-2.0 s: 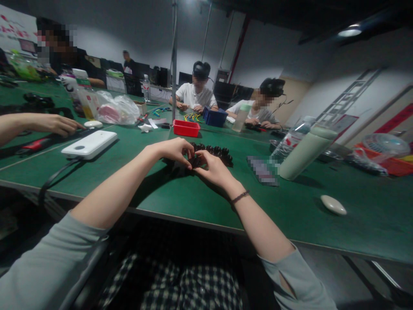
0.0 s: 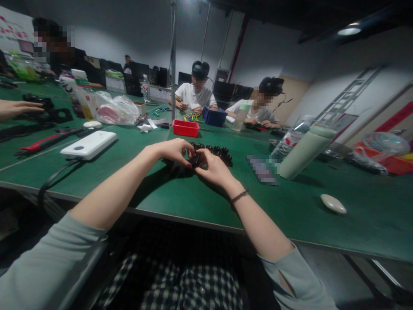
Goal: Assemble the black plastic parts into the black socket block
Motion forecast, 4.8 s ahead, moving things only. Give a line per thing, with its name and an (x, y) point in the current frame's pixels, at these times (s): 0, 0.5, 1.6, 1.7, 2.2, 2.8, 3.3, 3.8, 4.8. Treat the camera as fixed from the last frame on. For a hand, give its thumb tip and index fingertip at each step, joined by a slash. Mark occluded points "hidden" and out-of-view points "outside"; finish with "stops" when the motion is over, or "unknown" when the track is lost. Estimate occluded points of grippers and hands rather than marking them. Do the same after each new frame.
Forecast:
left hand: (189, 167)/(191, 160) (189, 167)/(191, 160) (188, 166)/(191, 159) (188, 166)/(191, 159) (186, 167)/(191, 160) (187, 167)/(191, 160) (185, 167)/(190, 159) (182, 154)/(186, 152) (169, 147)/(176, 146)
right hand: (197, 169)/(195, 153) (197, 169)/(195, 154) (196, 168)/(195, 153) (196, 167)/(195, 153) (195, 167)/(193, 159) (195, 166)/(193, 158) (196, 166)/(194, 159) stops

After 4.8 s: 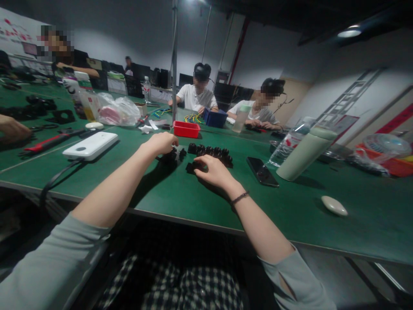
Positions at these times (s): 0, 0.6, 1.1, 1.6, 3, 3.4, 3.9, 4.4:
left hand: (170, 148)/(176, 147) (169, 149)/(176, 147) (168, 145)/(174, 146) (166, 148)/(173, 147) (175, 144)/(174, 145) (179, 152)/(175, 148) (175, 151)/(175, 149) (170, 150)/(176, 149)

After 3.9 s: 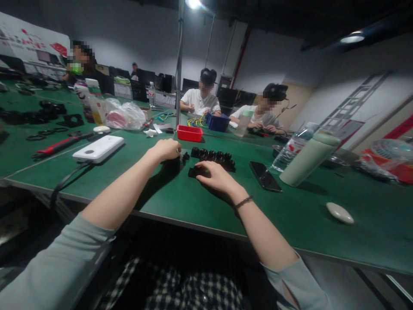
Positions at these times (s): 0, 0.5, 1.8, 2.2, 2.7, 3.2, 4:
left hand: (179, 154)/(179, 152) (174, 153)/(180, 153) (182, 155)/(187, 155) stops

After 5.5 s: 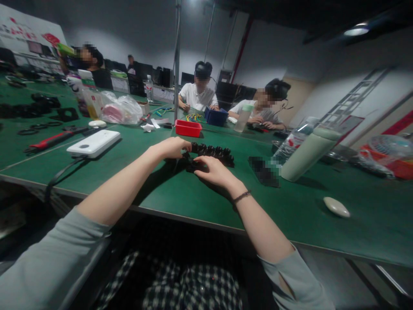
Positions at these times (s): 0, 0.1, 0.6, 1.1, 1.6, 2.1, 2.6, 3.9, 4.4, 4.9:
small black plastic part: (187, 155) (187, 155) (188, 155) (188, 155) (189, 156) (190, 156) (191, 156) (194, 154) (196, 156) (197, 156)
left hand: (181, 155)/(189, 153) (180, 155)/(189, 153) (182, 156)/(190, 154) (183, 156)/(191, 154) (182, 156)/(192, 155) (185, 159)/(193, 156) (185, 158)/(194, 155) (189, 156)/(196, 153) stops

